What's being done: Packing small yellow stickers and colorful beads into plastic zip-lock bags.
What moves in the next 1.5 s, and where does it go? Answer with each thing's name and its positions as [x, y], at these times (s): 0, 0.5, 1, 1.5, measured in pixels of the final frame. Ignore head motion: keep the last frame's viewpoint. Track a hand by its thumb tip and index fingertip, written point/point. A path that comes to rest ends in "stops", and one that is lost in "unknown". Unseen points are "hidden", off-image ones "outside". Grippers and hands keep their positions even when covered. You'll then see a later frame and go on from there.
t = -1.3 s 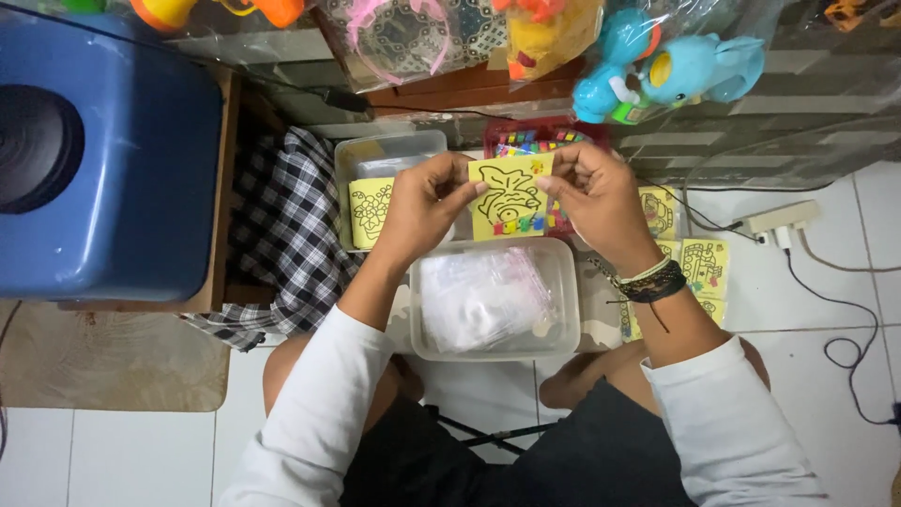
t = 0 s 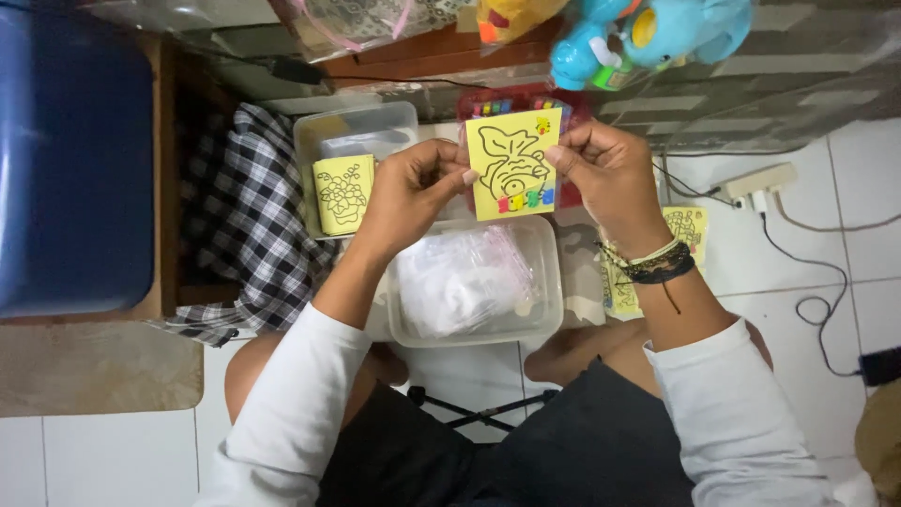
bagged yellow fish sticker with beads: [512, 165] [717, 141] [652, 215] [610, 176]
left hand: [475, 175]/[473, 166] [463, 243]/[470, 219] [445, 283]/[455, 256] [447, 288]/[453, 265]
right hand: [547, 150]/[556, 154] [768, 138]/[775, 135] [677, 217]/[677, 215] [624, 176]/[623, 175]

